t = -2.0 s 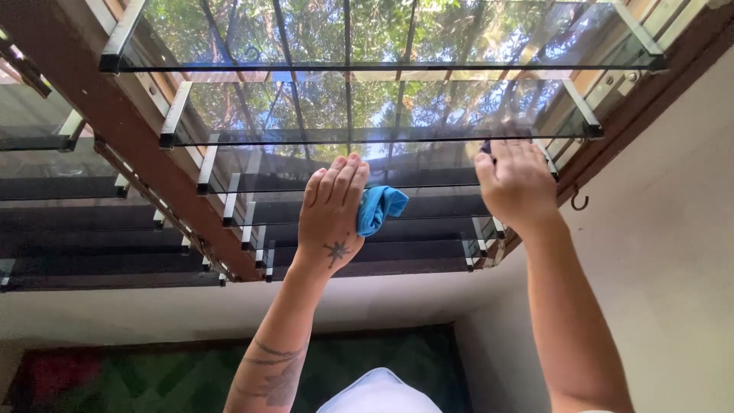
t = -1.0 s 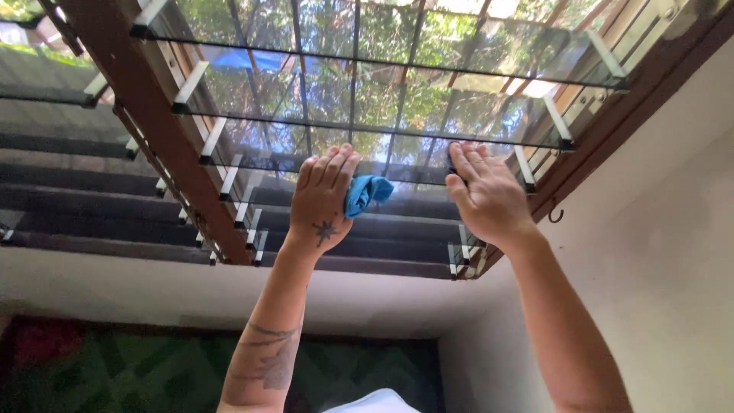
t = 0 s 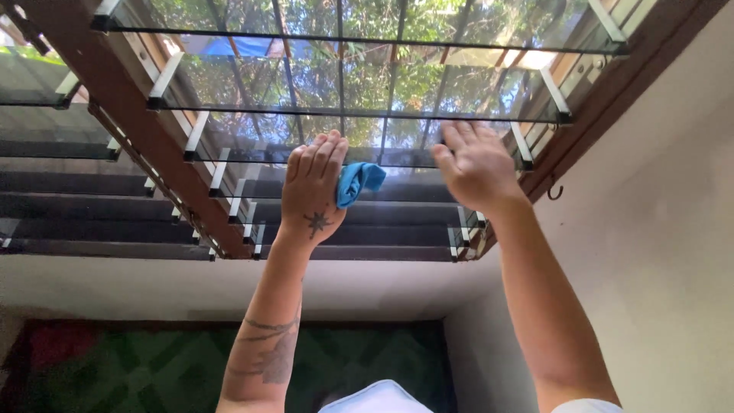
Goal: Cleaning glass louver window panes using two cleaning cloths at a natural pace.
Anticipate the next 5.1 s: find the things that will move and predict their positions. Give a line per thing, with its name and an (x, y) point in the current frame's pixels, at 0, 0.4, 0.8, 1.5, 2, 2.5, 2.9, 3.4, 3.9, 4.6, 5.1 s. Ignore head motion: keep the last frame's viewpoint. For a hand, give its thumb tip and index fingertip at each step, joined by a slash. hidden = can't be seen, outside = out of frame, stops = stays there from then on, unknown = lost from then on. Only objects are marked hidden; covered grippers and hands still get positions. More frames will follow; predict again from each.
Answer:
blue cleaning cloth: (357, 182) (356, 182) (359, 182) (359, 183) (357, 183) (356, 184) (357, 183) (355, 182) (357, 184) (354, 185) (336, 187)
dark gray cleaning cloth: (442, 135) (445, 143) (426, 143) (449, 137) (443, 145) (433, 145) (439, 145) (429, 153) (420, 136) (448, 129) (430, 138)
left hand: (345, 176)/(348, 140) (348, 176)/(347, 141) (342, 178)/(340, 135) (338, 183)/(341, 138) (341, 182)/(341, 139) (342, 180)/(342, 139) (345, 179)/(343, 139) (347, 179)/(343, 140) (348, 177)/(343, 138) (339, 181)/(341, 139) (318, 186)/(322, 142)
right hand: (437, 154)/(444, 126) (447, 159)/(446, 131) (428, 163)/(421, 132) (456, 159)/(448, 130) (447, 168)/(442, 137) (444, 138)/(438, 117) (458, 139)/(446, 120) (406, 171)/(420, 130) (420, 164)/(419, 132) (399, 151)/(405, 120) (434, 157)/(434, 129)

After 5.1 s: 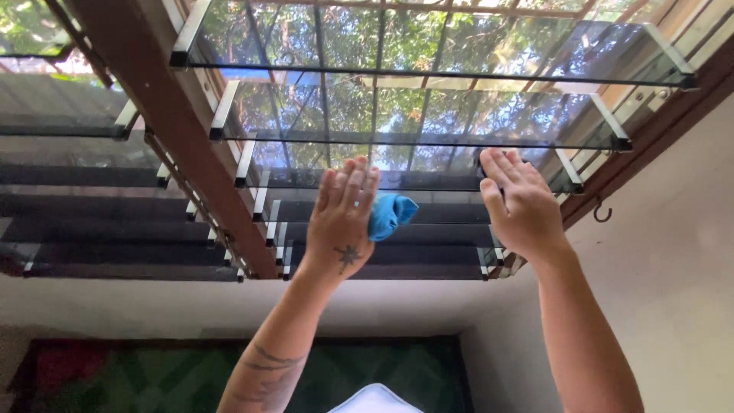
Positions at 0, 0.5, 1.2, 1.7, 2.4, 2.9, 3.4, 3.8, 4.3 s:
blue cleaning cloth: (389, 215) (326, 210) stops
dark gray cleaning cloth: (482, 164) (436, 176) (442, 176) (434, 167) (428, 164) (436, 163) (428, 179) (387, 172) (384, 162)
left hand: (369, 213)/(376, 170) (310, 209)/(310, 167) stops
right hand: (488, 183)/(484, 155) (442, 202)/(434, 168) (447, 200)/(442, 166) (440, 189)/(435, 159) (433, 186)/(427, 155) (445, 187)/(437, 157) (438, 201)/(427, 169) (388, 197)/(380, 163) (383, 186)/(378, 153)

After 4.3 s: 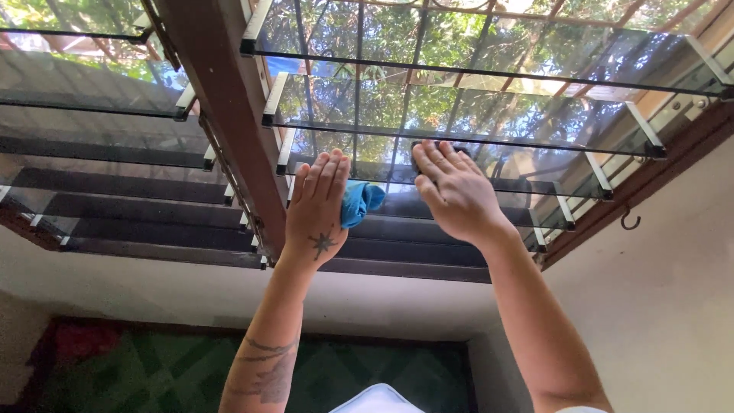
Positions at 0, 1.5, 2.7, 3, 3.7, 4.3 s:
dark gray cleaning cloth: (420, 157) (443, 157) (419, 167) (433, 158) (455, 153) (445, 147)
right hand: (419, 180)/(414, 149) (445, 178)/(440, 151) (420, 191)/(415, 158) (432, 178)/(431, 147) (413, 174)/(411, 145) (400, 172)/(399, 142)

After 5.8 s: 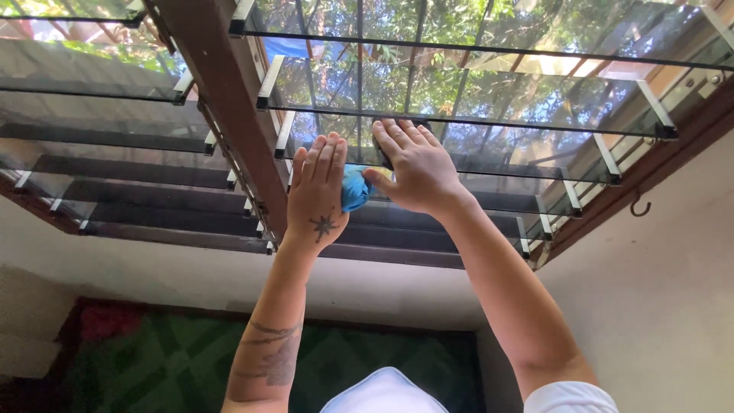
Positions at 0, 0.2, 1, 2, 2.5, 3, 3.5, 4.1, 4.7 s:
blue cleaning cloth: (356, 187) (355, 187) (378, 186) (502, 209) (514, 220) (512, 208) (546, 182) (535, 195) (539, 187)
dark gray cleaning cloth: (384, 147) (384, 148) (406, 143) stops
left hand: (339, 182)/(346, 142) (339, 183)/(345, 143) (369, 186)/(370, 153) (504, 195)/(491, 185) (513, 179)/(501, 178) (499, 196)/(499, 170) (537, 221)/(553, 188) (542, 210)/(521, 178) (534, 197)/(512, 168)
right hand: (366, 174)/(375, 126) (368, 178)/(375, 126) (432, 188)/(433, 139) (504, 238)/(519, 161) (522, 210)/(532, 186) (506, 190)/(521, 167) (541, 194)/(535, 175) (553, 186)/(539, 173) (560, 179)/(548, 179)

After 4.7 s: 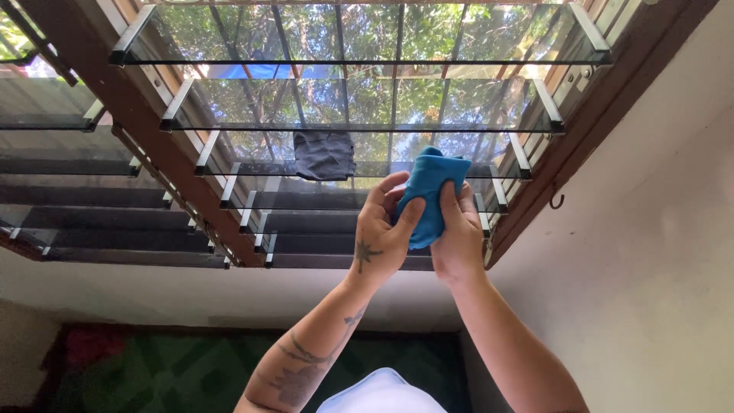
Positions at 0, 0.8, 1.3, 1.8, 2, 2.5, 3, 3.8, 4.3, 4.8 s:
blue cleaning cloth: (431, 192) (474, 158) (455, 174) (455, 171) (455, 167) (456, 168) (455, 169) (415, 163) (340, 168) (340, 172)
dark gray cleaning cloth: (323, 155) (338, 154) (342, 160) (336, 156) (324, 156) (231, 144) (222, 150) (232, 148) (231, 152) (226, 149)
left hand: (421, 202)/(408, 175) (363, 169)/(337, 138) (371, 184)/(344, 138) (358, 181)/(341, 140) (344, 177)/(330, 145) (260, 149)/(250, 133) (250, 160)/(242, 138) (269, 163)/(255, 140) (262, 167)/(247, 142) (259, 165)/(247, 141)
right hand: (450, 182)/(443, 183) (472, 166)/(485, 144) (448, 174)/(456, 147) (452, 177)/(459, 152) (452, 172)/(460, 149) (455, 174)/(462, 157) (452, 170)/(459, 155) (425, 170)/(416, 143) (343, 174)/(335, 145) (353, 179)/(336, 152)

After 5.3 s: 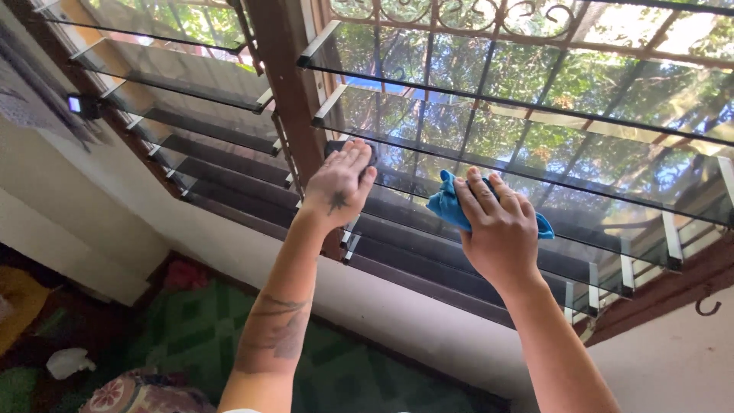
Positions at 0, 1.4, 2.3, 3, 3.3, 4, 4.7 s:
blue cleaning cloth: (452, 202) (452, 202) (452, 205) (463, 207) (477, 204) (468, 206) (493, 220)
dark gray cleaning cloth: (347, 151) (367, 153) (378, 158) (395, 160) stops
left hand: (375, 172)/(369, 148) (397, 176)/(391, 150) (408, 186)/(406, 159) (419, 188)/(419, 161) (420, 184)/(417, 159) (418, 184)/(416, 160) (417, 185)/(409, 156)
right hand: (461, 213)/(455, 181) (460, 211)/(456, 179) (459, 214)/(455, 181) (478, 220)/(468, 195) (482, 215)/(481, 197) (464, 222)/(479, 198) (506, 229)/(499, 196)

